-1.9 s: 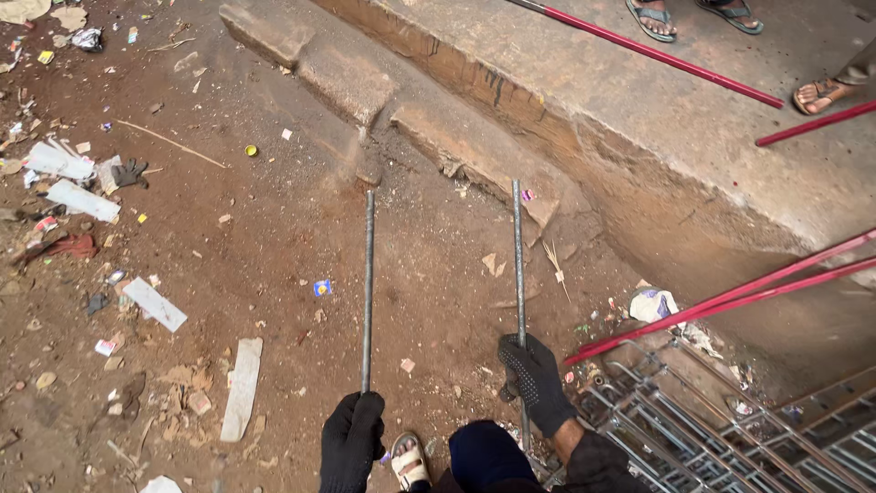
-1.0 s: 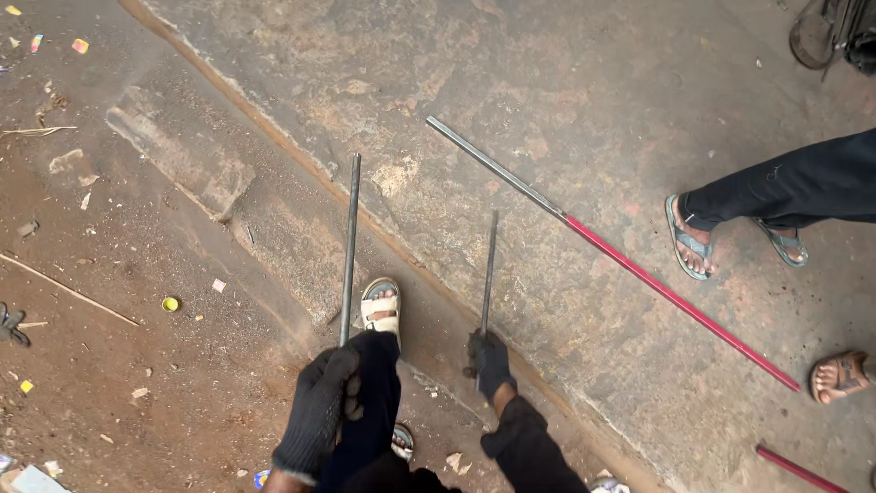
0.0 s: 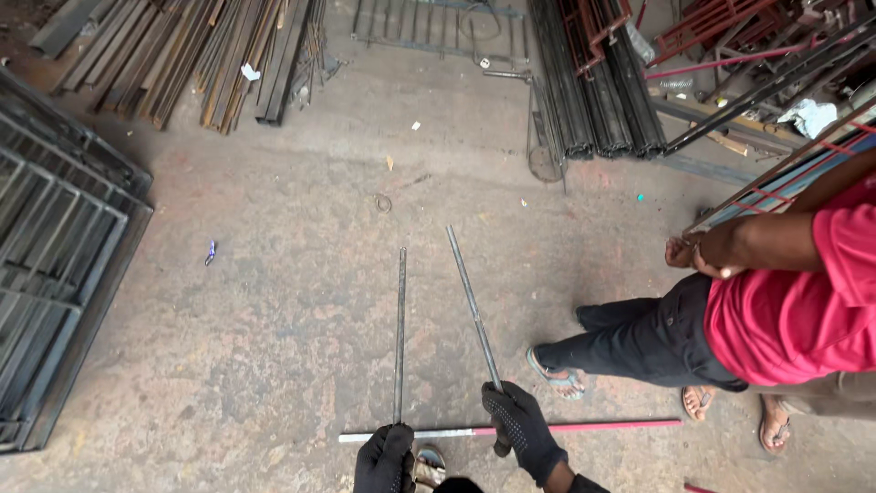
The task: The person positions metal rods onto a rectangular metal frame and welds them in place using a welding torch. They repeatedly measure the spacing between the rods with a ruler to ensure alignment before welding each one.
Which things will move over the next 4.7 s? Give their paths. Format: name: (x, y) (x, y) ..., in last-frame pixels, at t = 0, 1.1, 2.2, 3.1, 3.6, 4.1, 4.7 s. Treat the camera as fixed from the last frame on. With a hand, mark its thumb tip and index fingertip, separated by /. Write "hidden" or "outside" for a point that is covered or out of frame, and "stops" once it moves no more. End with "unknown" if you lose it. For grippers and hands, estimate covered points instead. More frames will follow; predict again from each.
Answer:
short steel rod: (400, 345) (370, 37) (383, 7) (394, 12) (388, 21) (406, 29) (409, 43)
short steel rod: (482, 336) (449, 63) (420, 11) (394, 72) (388, 83) stops
left hand: (402, 431)/(409, 440) (370, 84)/(378, 94) (394, 25)/(395, 32) (405, 25)/(406, 31) (407, 40)/(409, 46) (413, 48)/(409, 50) (416, 58)/(414, 64)
right hand: (490, 397)/(484, 395) (451, 87)/(447, 94) (433, 38)/(431, 22) (422, 71)/(422, 73) (420, 60)/(419, 61) (424, 16)/(424, 10) (416, 7)/outside

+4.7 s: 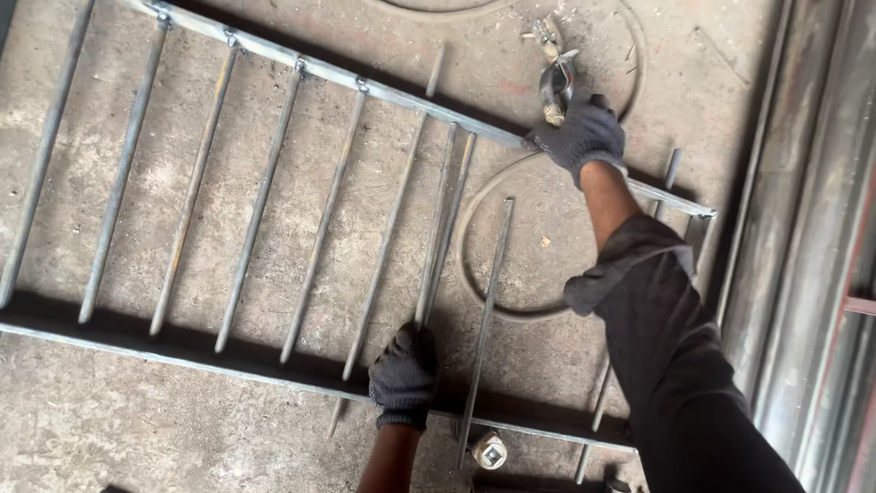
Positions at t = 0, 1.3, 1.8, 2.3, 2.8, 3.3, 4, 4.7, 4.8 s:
short steel rod: (434, 244) (435, 234) (528, 333) (606, 373) (612, 366) (584, 478) stops
short steel rod: outside outside outside outside outside outside outside (528, 341) (508, 317)
short steel rod: (486, 329) (486, 329) (647, 283) (587, 311) (591, 309) (593, 360) (585, 345) stops
welding electrode holder with cable: (561, 89) (711, 127) hidden hidden hidden hidden hidden hidden hidden
left hand: (427, 330)/(412, 330) (430, 321)/(418, 321) (442, 325)/(422, 321) (511, 353)/(494, 346) (524, 354)/(503, 339) (268, 463)/(218, 471) outside outside/(361, 472) outside/(357, 475)
right hand: (533, 129)/(579, 97) (662, 147)/(695, 117) (604, 290)/(617, 288) (555, 328)/(564, 308) (558, 321)/(575, 299) (556, 344)/(564, 335) (519, 404)/(522, 388) (495, 364)/(494, 367) (478, 339)/(480, 346)

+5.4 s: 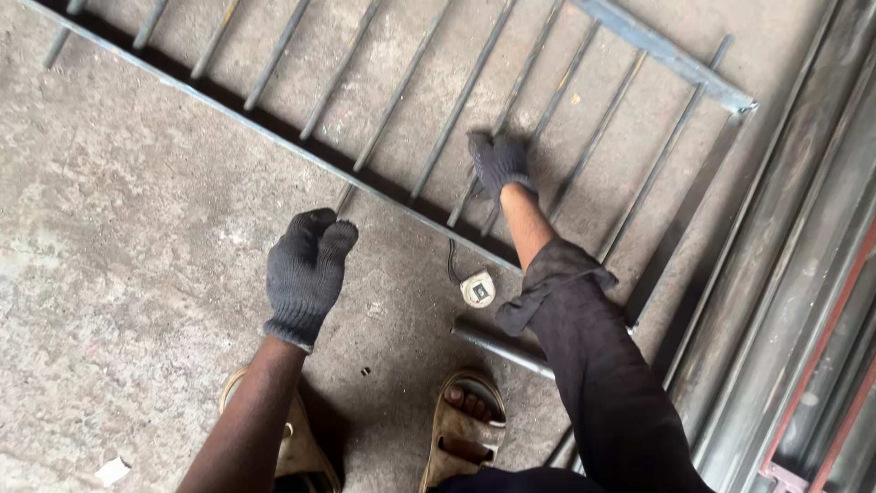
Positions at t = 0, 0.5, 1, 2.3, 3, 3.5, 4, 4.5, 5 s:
short steel rod: (505, 112) (502, 111) (465, 158) stops
small round tape measure: (478, 289) (478, 289) (478, 289) (473, 308) (468, 297) (493, 297) (575, 413) (565, 412) (554, 411)
metal hammer: (520, 356) (520, 356) (520, 356) (520, 356) (520, 356) (520, 356) (520, 356) (548, 457) (517, 477)
left hand: (350, 227)/(332, 221) (345, 231)/(332, 226) (356, 235)/(347, 228) (480, 158)/(467, 113) (474, 159)/(471, 113) (467, 160)/(465, 120) (458, 232)/(430, 180) (453, 235)/(439, 184) (457, 216)/(444, 189)
right hand: (471, 131)/(479, 152) (460, 134)/(473, 160) (497, 158)/(486, 166) (459, 313)/(481, 289) (453, 302)/(463, 299) (459, 316)/(484, 283) (543, 415)/(570, 390) (548, 447)/(573, 429) (554, 364)/(569, 341)

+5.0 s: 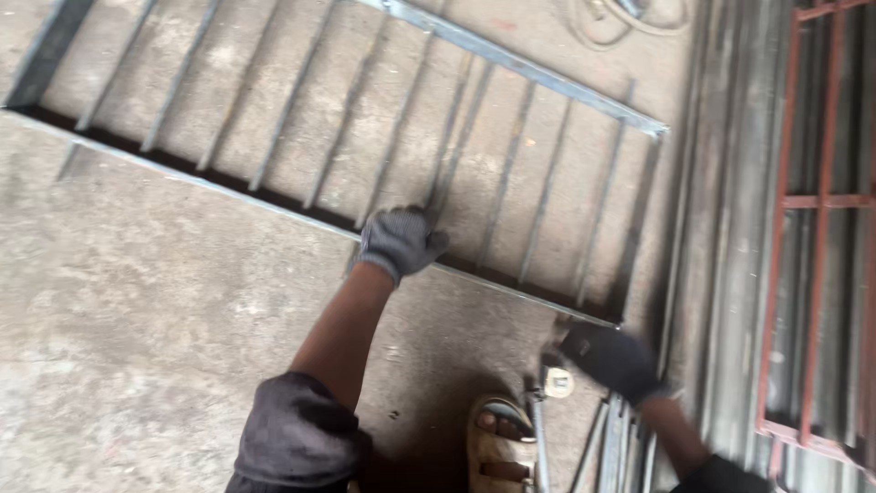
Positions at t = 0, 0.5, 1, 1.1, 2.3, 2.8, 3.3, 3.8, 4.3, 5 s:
welding electrode holder with cable: (627, 8) (627, 8) (627, 8) (627, 8) (627, 8) (627, 8) (627, 8) (627, 8) (627, 8) (507, 0)
left hand: (446, 237)/(429, 218) (195, 112)/(190, 104) (199, 118)/(181, 103) (220, 110)/(199, 93) outside outside outside outside outside outside
right hand: (548, 343)/(555, 322) (563, 254)/(586, 198) outside outside outside outside outside outside outside outside

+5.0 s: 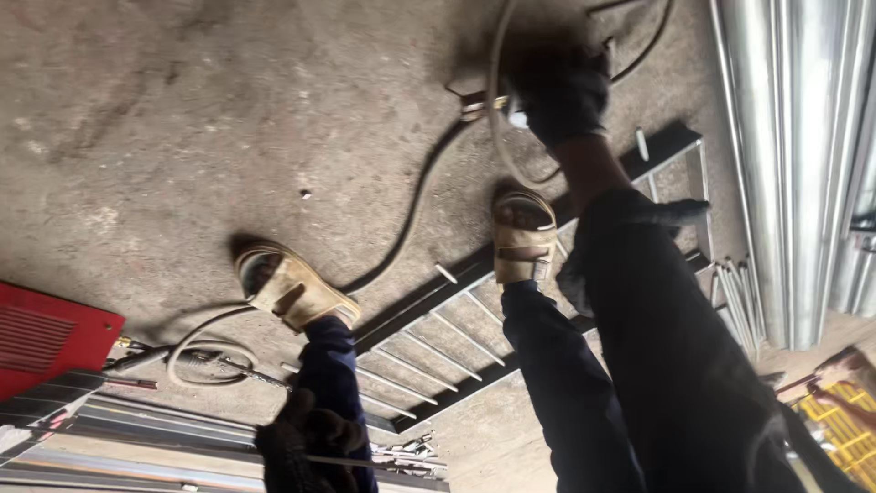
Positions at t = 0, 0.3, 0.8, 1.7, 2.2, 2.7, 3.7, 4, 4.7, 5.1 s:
welding electrode holder with cable: (527, 103) (456, 191) (575, 244) outside (655, 290) (635, 252) (657, 293) (825, 208) (736, 220) (705, 224)
thin welding electrode: (349, 463) outside outside outside (587, 281) (610, 233) (613, 280) (617, 278) (457, 322) (574, 237)
left hand: (277, 386)/(305, 369) (284, 384)/(312, 360) outside outside (611, 321)/(613, 305) (630, 282)/(625, 266) (629, 292)/(628, 278) (624, 305)/(632, 292) (473, 343)/(455, 332) (565, 256)/(548, 243)
right hand: (523, 93)/(518, 72) (475, 201)/(486, 177) (579, 275)/(587, 270) outside (671, 310)/(664, 300) (655, 269)/(646, 258) (655, 295)/(639, 270) (715, 232)/(707, 207) (775, 249)/(793, 246) (697, 235)/(715, 227)

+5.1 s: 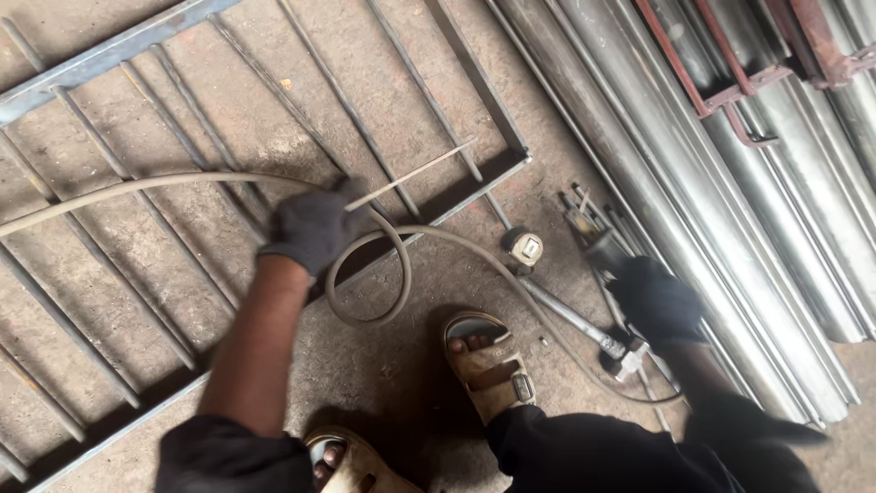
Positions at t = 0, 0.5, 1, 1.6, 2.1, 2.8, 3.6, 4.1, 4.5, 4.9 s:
welding electrode holder with cable: (619, 263) (597, 244) stops
small round tape measure: (526, 249) (526, 249) (526, 249) (526, 249) (526, 249) (526, 249) (526, 249) (526, 249) (511, 243) (495, 266)
thin welding electrode: (390, 186) (221, 358) hidden hidden outside (336, 166) (324, 284) (379, 271) (382, 277) (391, 306)
left hand: (367, 203)/(357, 197) (198, 388)/(171, 394) outside outside outside (329, 185)/(352, 189) (320, 248)/(297, 234) (362, 306)/(372, 274) (371, 305)/(383, 271) (280, 203)/(244, 190)
right hand: (610, 280)/(641, 278) (530, 240)/(546, 216) (345, 279)/(335, 241) (283, 316)/(261, 287) (242, 282)/(236, 254) (397, 246)/(390, 245) (374, 269)/(368, 263) (503, 226)/(515, 205) (499, 250)/(510, 219) (486, 283)/(494, 254)

